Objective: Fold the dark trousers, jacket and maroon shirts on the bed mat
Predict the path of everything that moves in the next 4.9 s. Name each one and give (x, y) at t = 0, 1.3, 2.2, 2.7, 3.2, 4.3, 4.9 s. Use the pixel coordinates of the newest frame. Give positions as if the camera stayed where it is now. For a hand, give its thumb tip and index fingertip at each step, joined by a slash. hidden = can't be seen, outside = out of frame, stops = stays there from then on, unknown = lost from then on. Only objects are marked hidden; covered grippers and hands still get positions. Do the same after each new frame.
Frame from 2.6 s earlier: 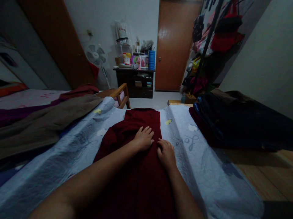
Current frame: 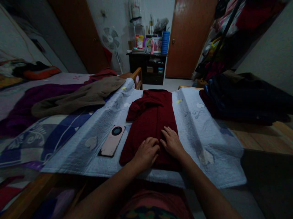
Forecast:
maroon shirt: (152, 125) (152, 126) (152, 126) (153, 125) (155, 123) (156, 122) (157, 122)
left hand: (157, 154)/(159, 152) (139, 115)/(133, 108) (131, 103)/(125, 97) (125, 92)/(124, 90) (145, 129)/(151, 123) (154, 105)/(154, 109) (152, 106)/(149, 103)
right hand: (162, 140)/(161, 131) (160, 127)/(161, 120) (157, 112)/(158, 106) (159, 109)/(158, 106) (163, 105)/(160, 106) (166, 96)/(166, 97) (166, 96)/(166, 96)

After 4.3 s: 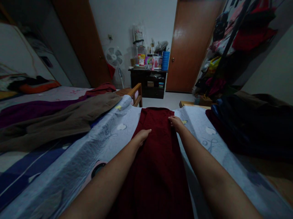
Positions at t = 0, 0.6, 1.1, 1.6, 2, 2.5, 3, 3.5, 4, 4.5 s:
left hand: (153, 130)/(154, 134) (151, 131)/(147, 127) (150, 137)/(148, 133) (153, 128)/(153, 125) (159, 131)/(162, 127) (164, 139)/(164, 132) (163, 152)/(163, 144) (168, 178)/(168, 162) (169, 196)/(167, 168) (161, 161)/(159, 147)
right hand: (167, 118)/(168, 118) (167, 117)/(168, 117) (166, 118)/(167, 111) (166, 121)/(169, 117) (166, 124)/(168, 122) (166, 153)/(170, 142) (172, 196)/(170, 174) (177, 191)/(174, 175) (172, 166)/(168, 156) (164, 144)/(162, 138)

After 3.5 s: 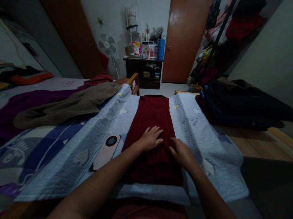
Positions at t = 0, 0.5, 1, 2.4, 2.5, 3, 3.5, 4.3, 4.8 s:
left hand: (162, 140)/(163, 132) (164, 151)/(162, 137) (158, 133)/(156, 124) unknown
right hand: (169, 147)/(167, 139) (166, 135)/(163, 129) (160, 122)/(158, 118) (159, 105)/(161, 101) (158, 105)/(161, 101) (158, 105)/(161, 100) (156, 111)/(154, 108) (153, 114)/(151, 110) (152, 114)/(151, 110)

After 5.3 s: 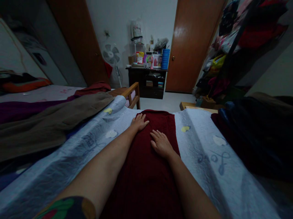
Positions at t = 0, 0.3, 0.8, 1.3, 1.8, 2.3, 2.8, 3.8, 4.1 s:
left hand: (149, 121)/(145, 115) (147, 120)/(144, 116) (146, 134)/(142, 125) (141, 132)/(138, 127) (133, 162)/(131, 149) (152, 179)/(150, 157) (158, 194)/(155, 167) (158, 194)/(154, 167) unknown
right hand: (151, 142)/(150, 134) (151, 142)/(150, 133) (151, 142)/(150, 133) (150, 142)/(150, 133) (148, 144)/(151, 133) (151, 146)/(156, 134) (162, 142)/(166, 134) outside/(164, 200) outside

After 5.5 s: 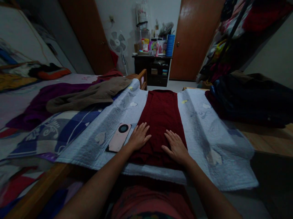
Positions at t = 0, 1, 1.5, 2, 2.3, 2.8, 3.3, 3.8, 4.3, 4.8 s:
left hand: (150, 136)/(149, 127) (153, 149)/(158, 145) (142, 164)/(147, 152) (145, 161)/(148, 160) (147, 167)/(156, 149) (152, 157)/(160, 149) (149, 151)/(158, 147) (150, 161)/(158, 150) (151, 161)/(159, 149) unknown
right hand: (162, 146)/(164, 134) (165, 159)/(162, 148) (170, 167)/(165, 152) (168, 164)/(166, 161) (169, 169)/(163, 151) (169, 165)/(160, 151) (168, 154)/(162, 145) (159, 166)/(160, 152) (164, 161)/(160, 151) (163, 155)/(159, 151)

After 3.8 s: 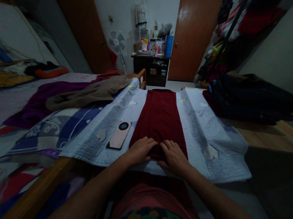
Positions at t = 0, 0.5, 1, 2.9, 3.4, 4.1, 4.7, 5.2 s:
maroon shirt: (159, 122) (160, 121) (160, 121) (163, 106) stops
right hand: (159, 161)/(159, 148) (163, 156)/(160, 148) (162, 151)/(159, 147) (165, 104)/(162, 102) (163, 101)/(161, 98) (177, 101)/(178, 102) (173, 108)/(176, 104) (174, 105)/(178, 101)

